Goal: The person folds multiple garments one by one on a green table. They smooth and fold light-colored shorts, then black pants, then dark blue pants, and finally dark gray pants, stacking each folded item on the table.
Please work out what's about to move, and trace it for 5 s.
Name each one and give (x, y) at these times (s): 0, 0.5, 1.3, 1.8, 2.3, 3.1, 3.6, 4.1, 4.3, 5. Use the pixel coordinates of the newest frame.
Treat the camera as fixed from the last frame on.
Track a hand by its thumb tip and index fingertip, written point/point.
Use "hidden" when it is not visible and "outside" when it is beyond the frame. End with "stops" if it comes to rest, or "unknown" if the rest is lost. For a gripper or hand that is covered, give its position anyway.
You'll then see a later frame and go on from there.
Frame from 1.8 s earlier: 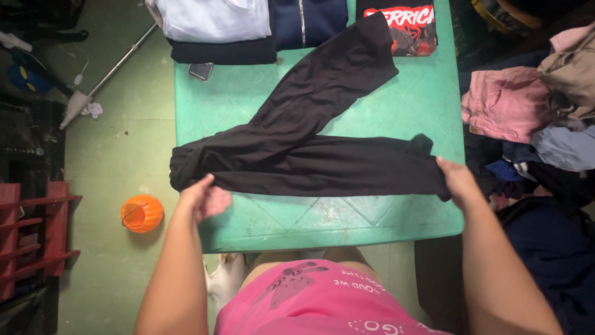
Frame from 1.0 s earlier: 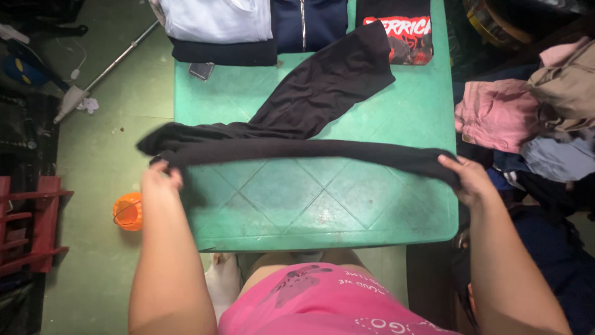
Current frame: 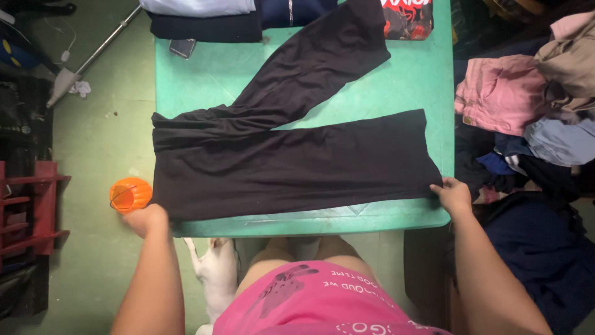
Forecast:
black pants: (284, 154) (284, 134) (270, 123) (266, 120) (282, 130) (303, 158) (308, 156) (317, 151) (320, 153) (328, 164)
left hand: (151, 209)/(135, 213) (303, 175)/(297, 142) (167, 105)/(166, 92) (155, 94)/(150, 90) (135, 110)/(127, 108) (193, 195)/(192, 194) (242, 126)/(246, 107) (233, 125)/(223, 114) (231, 113)/(220, 106) (291, 183)/(284, 155)
right hand: (431, 186)/(436, 182) (294, 170)/(292, 140) (374, 30)/(384, 20) outside (493, 12)/(487, 22) (437, 174)/(448, 174) (427, 116)/(443, 111) (458, 109)/(456, 108) (452, 107)/(453, 102) (395, 184)/(405, 155)

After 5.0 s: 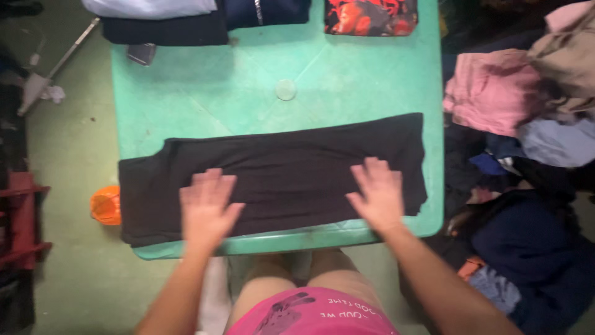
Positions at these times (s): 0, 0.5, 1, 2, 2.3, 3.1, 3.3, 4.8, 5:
black pants: (279, 181) (271, 191) (278, 202) (268, 173) (278, 155) (253, 195) (239, 188) (247, 178) (246, 179)
left hand: (240, 206)/(229, 177) (296, 237)/(282, 209) (243, 247)/(223, 222) (64, 226)/(70, 208) (63, 216)/(75, 196) (273, 172)/(307, 171) (283, 170)/(300, 168) (294, 213)/(286, 208) (333, 211)/(315, 183)
right hand: (352, 196)/(359, 166) (392, 205)/(417, 197) (440, 155)/(433, 151) (476, 106)/(466, 105) (505, 140)/(501, 121) (391, 168)/(397, 143) (311, 218)/(312, 180) (301, 129)/(303, 119) (313, 180)/(308, 154)

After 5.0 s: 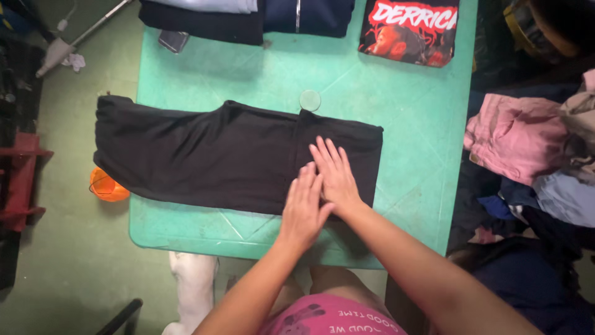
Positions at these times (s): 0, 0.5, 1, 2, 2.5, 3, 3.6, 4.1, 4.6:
black pants: (246, 158) (250, 164) (249, 176) (219, 166) (223, 162) (179, 163) (203, 165) (208, 167) (195, 165)
left hand: (328, 205)/(316, 175) (307, 207)/(297, 173) (307, 182)/(326, 173) (249, 188)/(245, 167) (273, 197)/(273, 171) (210, 188)/(217, 173) (131, 145)/(107, 135) (162, 163)/(164, 152) (118, 154)/(112, 144)
right hand: (313, 173)/(313, 145) (363, 182)/(381, 179) (362, 171)/(377, 154) (259, 185)/(258, 150) (308, 167)/(328, 155) (211, 162)/(222, 128) (201, 194)/(203, 145) unknown

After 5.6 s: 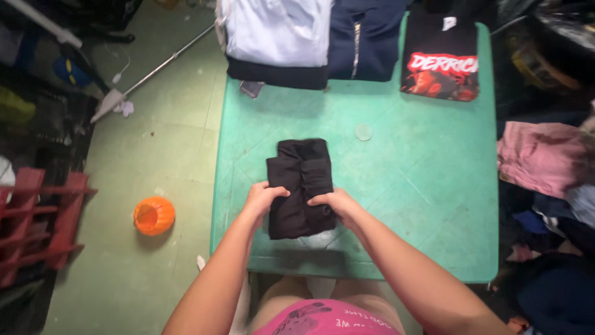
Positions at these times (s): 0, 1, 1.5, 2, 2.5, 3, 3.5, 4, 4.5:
black pants: (301, 188) (403, 109) outside outside outside (304, 76) stops
left hand: (287, 193)/(285, 188) (372, 121)/(332, 88) outside outside outside (283, 47)/(272, 6) (344, 211)/(345, 191) (476, 319)/(477, 307) outside/(526, 334)
right hand: (312, 202)/(312, 198) (410, 112)/(400, 99) outside outside outside (344, 92)/(356, 69) (408, 236)/(408, 224) outside outside

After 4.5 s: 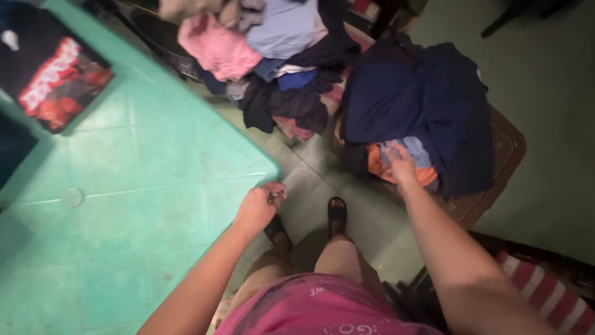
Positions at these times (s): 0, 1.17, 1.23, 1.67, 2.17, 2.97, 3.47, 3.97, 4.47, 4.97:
dark blue pants: (418, 102) (222, 121) (197, 135) (52, 258) outside (42, 313) (29, 328) (100, 264) (75, 275) (76, 264)
left hand: (281, 198)/(281, 190) (183, 151)/(186, 129) (126, 182)/(134, 158) outside outside outside outside outside (71, 321)/(35, 331) outside
right hand: (385, 150)/(386, 145) (347, 141)/(344, 126) (338, 133)/(336, 122) (105, 125)/(92, 119) outside (163, 133)/(158, 131) (95, 125)/(76, 136) (182, 205)/(169, 201) (131, 186)/(127, 170) (100, 158)/(99, 149)

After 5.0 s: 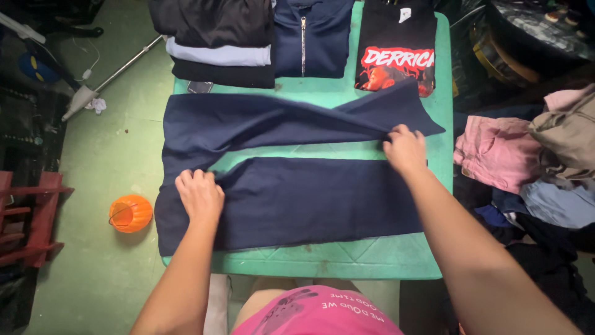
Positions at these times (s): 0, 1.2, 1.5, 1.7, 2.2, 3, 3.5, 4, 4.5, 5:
dark blue pants: (284, 172) (289, 170) (288, 180) (279, 200) (290, 197) (302, 202) (303, 195) (311, 172) (316, 168) (305, 168)
left hand: (216, 185)/(210, 177) (156, 114)/(155, 111) (146, 208)/(148, 206) (175, 233)/(175, 214) (180, 198)/(180, 195) (194, 164)/(183, 168) (163, 139)/(162, 142) (284, 157)/(267, 126) (292, 148)/(284, 120) (285, 163)/(272, 137)
right hand: (388, 144)/(390, 137) (432, 126)/(433, 115) (415, 212)/(409, 198) (382, 230)/(385, 223) (402, 183)/(405, 169) (438, 183)/(446, 179) (445, 178)/(453, 175) (442, 150)/(468, 149) (369, 171)/(375, 146) (437, 189)/(459, 190)

